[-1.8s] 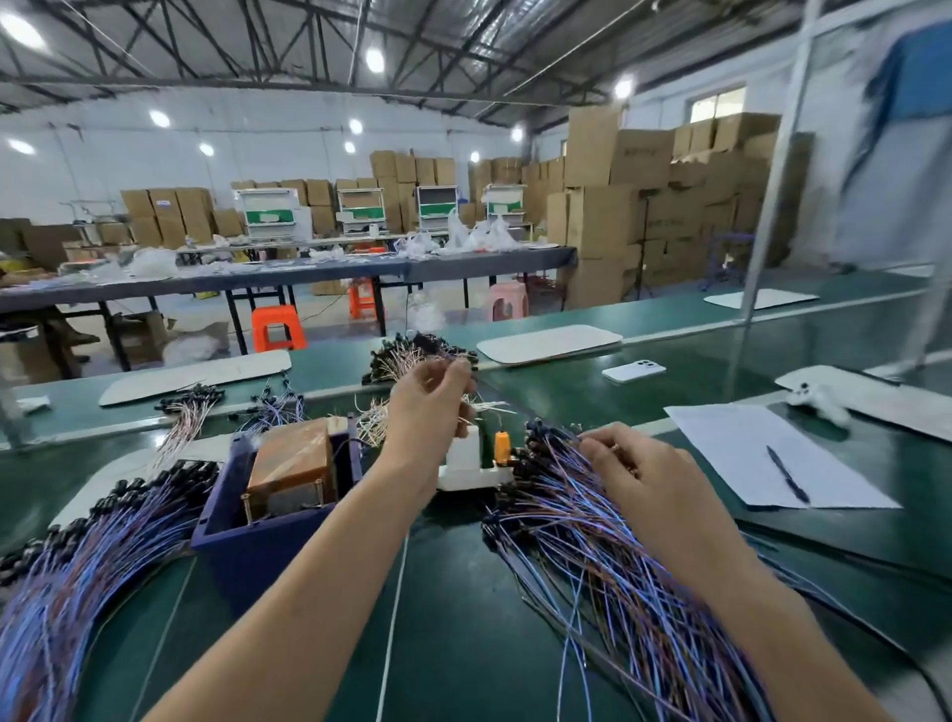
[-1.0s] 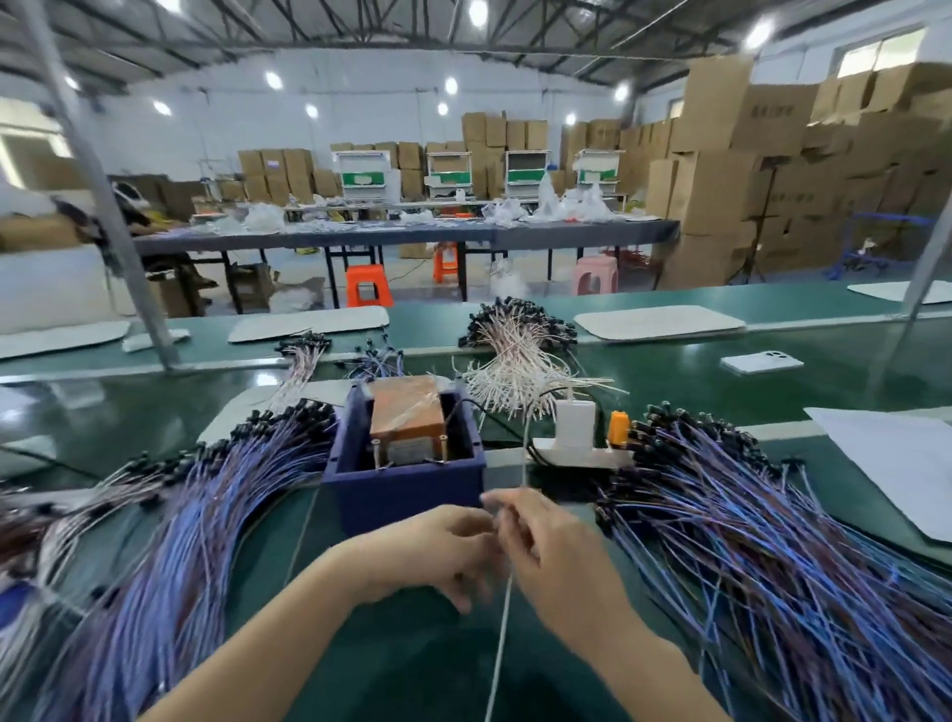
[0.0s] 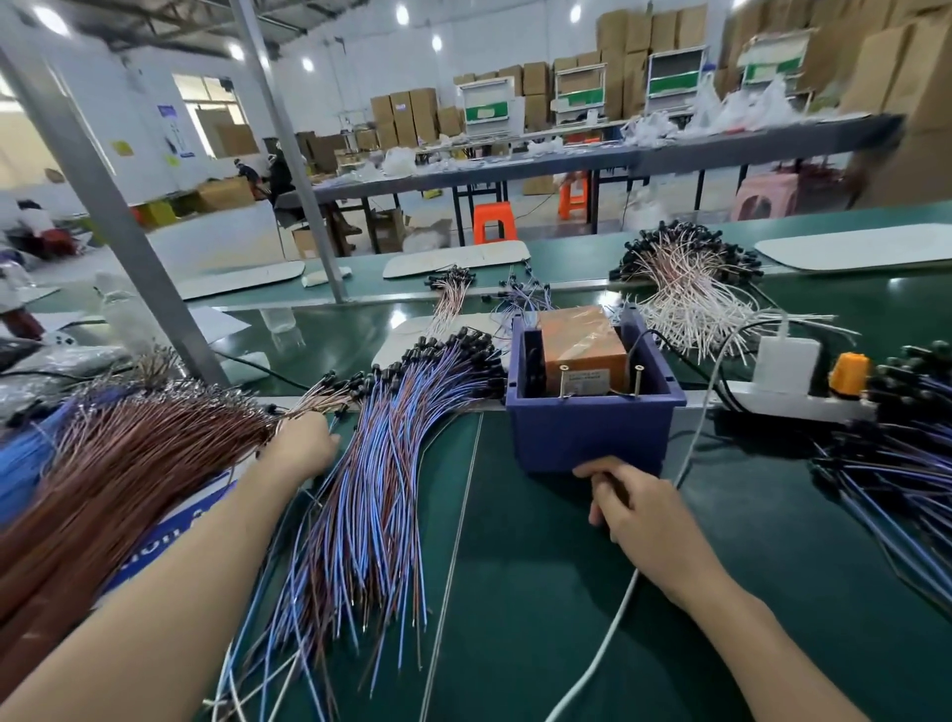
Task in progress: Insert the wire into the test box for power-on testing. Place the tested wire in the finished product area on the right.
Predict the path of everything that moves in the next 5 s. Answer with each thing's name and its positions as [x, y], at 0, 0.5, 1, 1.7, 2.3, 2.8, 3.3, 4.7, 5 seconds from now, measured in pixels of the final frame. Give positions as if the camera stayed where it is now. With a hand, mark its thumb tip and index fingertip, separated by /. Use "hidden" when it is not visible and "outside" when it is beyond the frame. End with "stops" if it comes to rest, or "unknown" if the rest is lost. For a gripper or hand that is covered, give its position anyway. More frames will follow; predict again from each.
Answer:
blue and brown wire with black lamp socket: hidden hidden [529, 326] [660, 522] [625, 624] [605, 664] [619, 630] [627, 588] [626, 591]
left hand: [333, 435]/[320, 452] [305, 418]/[310, 437] [509, 346]/[512, 339] [546, 498]/[558, 483] [636, 533]/[658, 532] [576, 468]/[583, 460] [524, 444]/[532, 446] [544, 427]/[544, 411] [547, 428]/[548, 411]
right hand: [598, 478]/[574, 477] [601, 478]/[577, 476] [732, 344]/[664, 338] [804, 430]/[784, 451] [644, 447]/[608, 447] [585, 484]/[564, 485] [632, 461]/[601, 463] [656, 432]/[650, 434] [657, 433]/[651, 436]

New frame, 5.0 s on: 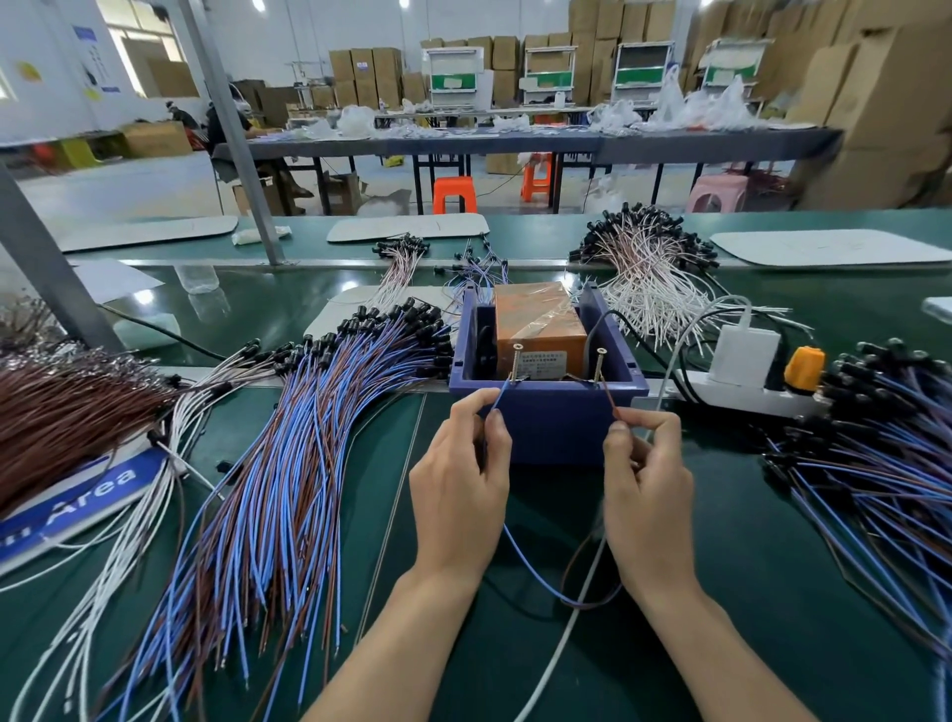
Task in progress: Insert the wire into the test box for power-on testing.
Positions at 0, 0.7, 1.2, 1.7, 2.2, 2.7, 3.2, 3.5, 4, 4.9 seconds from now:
blue and brown wire with black lamp socket: [574, 603] [573, 602] [572, 603] [568, 628] [659, 521] [947, 377] outside outside hidden hidden
left hand: [496, 415]/[497, 396] [495, 413]/[495, 418] [498, 415]/[497, 418] [472, 428]/[475, 426] [681, 514]/[668, 487] [950, 231]/outside [934, 217]/[946, 240] outside [705, 499]/[699, 534] [279, 403]/[280, 426]
right hand: [617, 424]/[611, 427] [615, 425]/[611, 428] [614, 423]/[609, 426] [619, 455]/[605, 439] [677, 369]/[654, 366] outside outside outside [723, 475]/[692, 450] [571, 494]/[545, 483]

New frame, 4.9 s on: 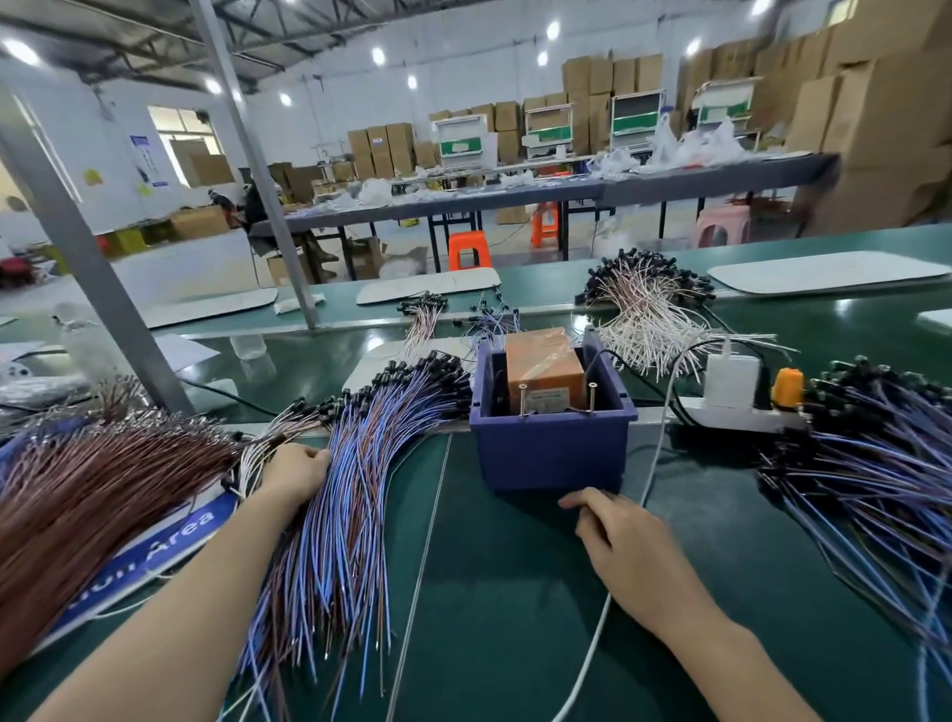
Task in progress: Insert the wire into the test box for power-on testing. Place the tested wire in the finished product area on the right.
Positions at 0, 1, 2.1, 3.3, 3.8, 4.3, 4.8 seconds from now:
blue and brown wire with black lamp socket: hidden hidden [333, 241] [597, 512] [633, 621] [635, 653] [583, 628]
left hand: [327, 450]/[328, 470] [331, 450]/[330, 451] [290, 72]/[284, 21] [580, 523]/[609, 513] [610, 570]/[624, 571] [613, 581]/[632, 583] [539, 484]/[550, 487]
right hand: [581, 512]/[558, 504] [583, 509]/[558, 505] [603, 481]/[576, 476] [635, 450]/[578, 466] [607, 462]/[581, 477] [592, 473]/[581, 481] [552, 498]/[545, 504]

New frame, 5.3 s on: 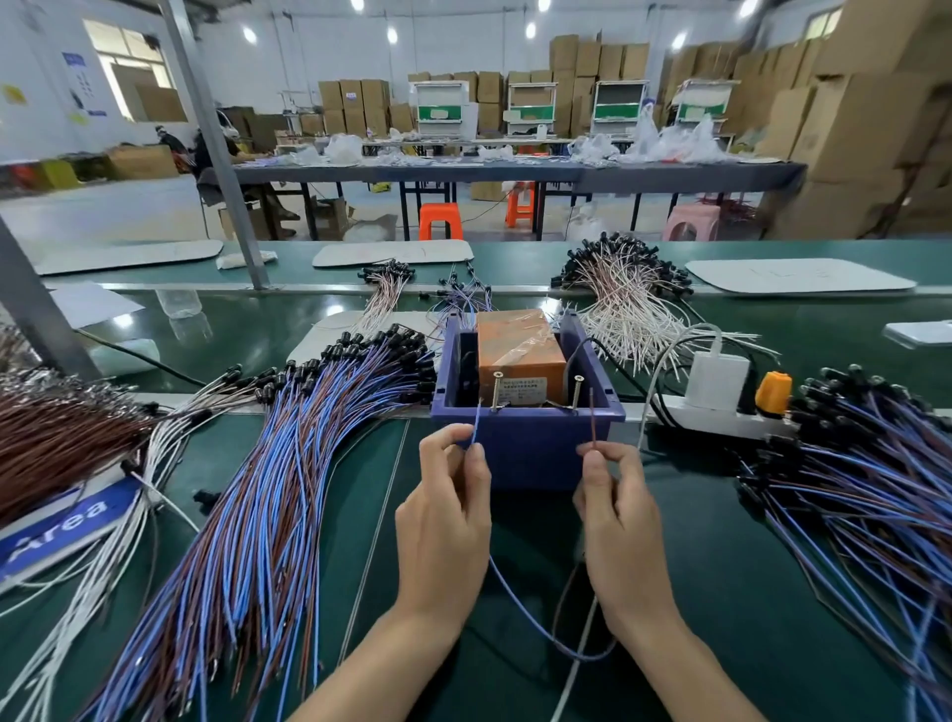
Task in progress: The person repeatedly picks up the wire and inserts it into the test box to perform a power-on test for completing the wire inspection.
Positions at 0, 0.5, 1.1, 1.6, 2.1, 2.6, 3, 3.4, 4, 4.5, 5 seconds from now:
blue and brown wire with black lamp socket: [565, 651] [560, 653] [559, 647] [560, 647] [560, 648] [549, 672] [610, 666] outside outside outside hidden
left hand: [481, 452]/[479, 440] [478, 451]/[481, 445] [475, 447]/[476, 442] [477, 448]/[480, 440] [475, 446]/[478, 441] [434, 464]/[406, 421] [646, 532]/[645, 490] outside outside [872, 387]/[847, 435] [805, 327]/[797, 389]
right hand: [594, 449]/[574, 457] [589, 454]/[567, 445] [597, 453]/[578, 441] [591, 455]/[569, 443] [592, 453]/[571, 442] [597, 469]/[577, 455] [692, 384]/[667, 367] unknown

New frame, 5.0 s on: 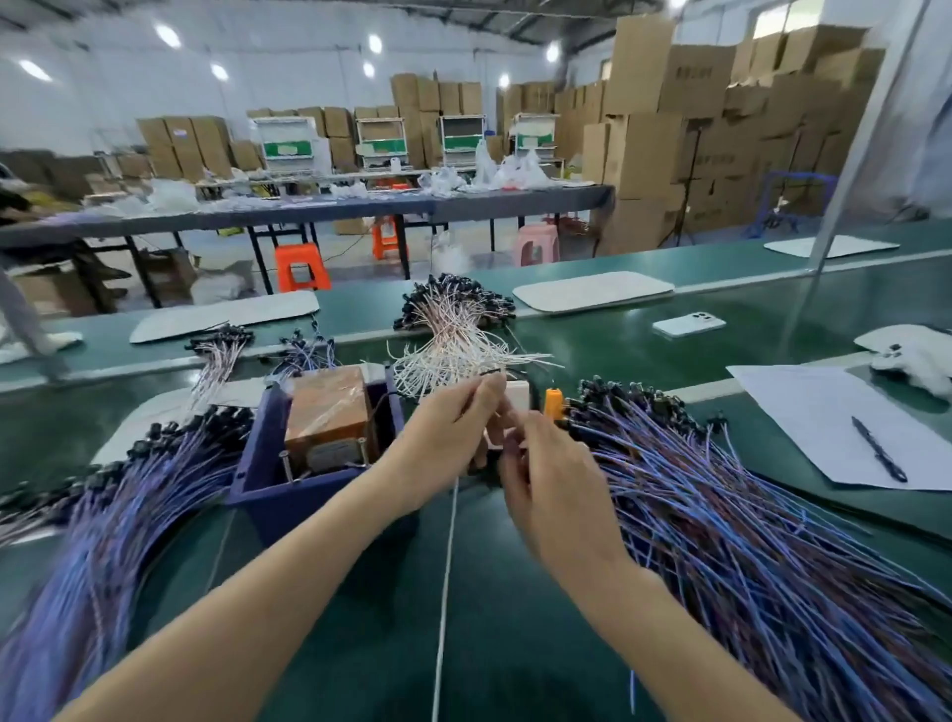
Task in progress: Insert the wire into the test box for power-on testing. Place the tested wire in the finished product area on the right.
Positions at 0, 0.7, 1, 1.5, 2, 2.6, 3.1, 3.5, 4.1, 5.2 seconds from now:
blue and brown wire with black lamp socket: hidden hidden hidden [10, 492] [365, 578] [368, 683] [363, 707] [360, 710] [344, 708] [349, 680]
left hand: [500, 373]/[509, 418] [1, 531]/[16, 539] [93, 521]/[76, 548] [1, 421]/[11, 422] [368, 583]/[369, 553] [337, 597]/[368, 568] [320, 618]/[367, 577] [345, 538]/[345, 534] [273, 533]/[279, 533] [256, 531]/[265, 529]
right hand: [504, 450]/[502, 428] [267, 573]/[296, 588] [269, 572]/[295, 586] [266, 525]/[254, 564] [398, 431]/[388, 466] [412, 507]/[361, 535] [368, 510]/[340, 506] [348, 555]/[337, 504] [351, 533]/[332, 519] [376, 515]/[359, 498]

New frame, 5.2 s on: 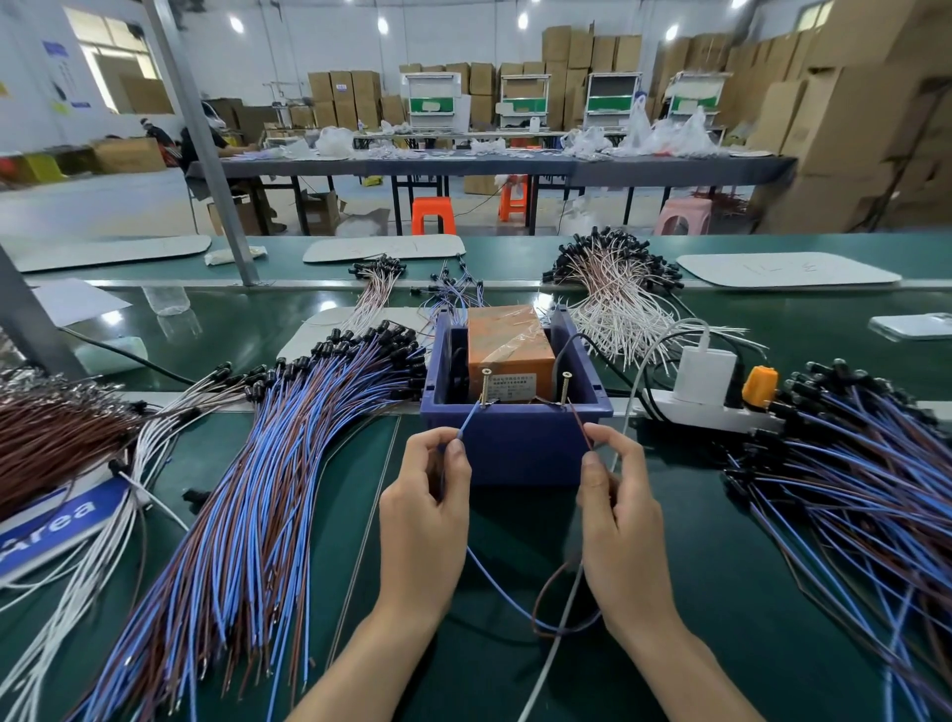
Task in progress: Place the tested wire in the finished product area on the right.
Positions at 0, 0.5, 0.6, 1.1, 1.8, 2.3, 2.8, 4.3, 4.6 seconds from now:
blue and brown wire with black lamp socket: [550, 627] [552, 628] [552, 627] [550, 626] [531, 602] [858, 512] outside hidden hidden
left hand: [457, 445]/[466, 446] [458, 448]/[466, 445] [459, 448]/[465, 443] [443, 442]/[454, 449] [383, 455]/[373, 422] [813, 495]/[899, 460] outside [332, 417]/[333, 445] [231, 413]/[221, 442]
right hand: [590, 459]/[574, 437] [585, 459]/[571, 432] [585, 460]/[569, 432] [600, 454]/[582, 434] [647, 458]/[620, 449] outside outside [534, 504]/[509, 493] [533, 507]/[509, 502]

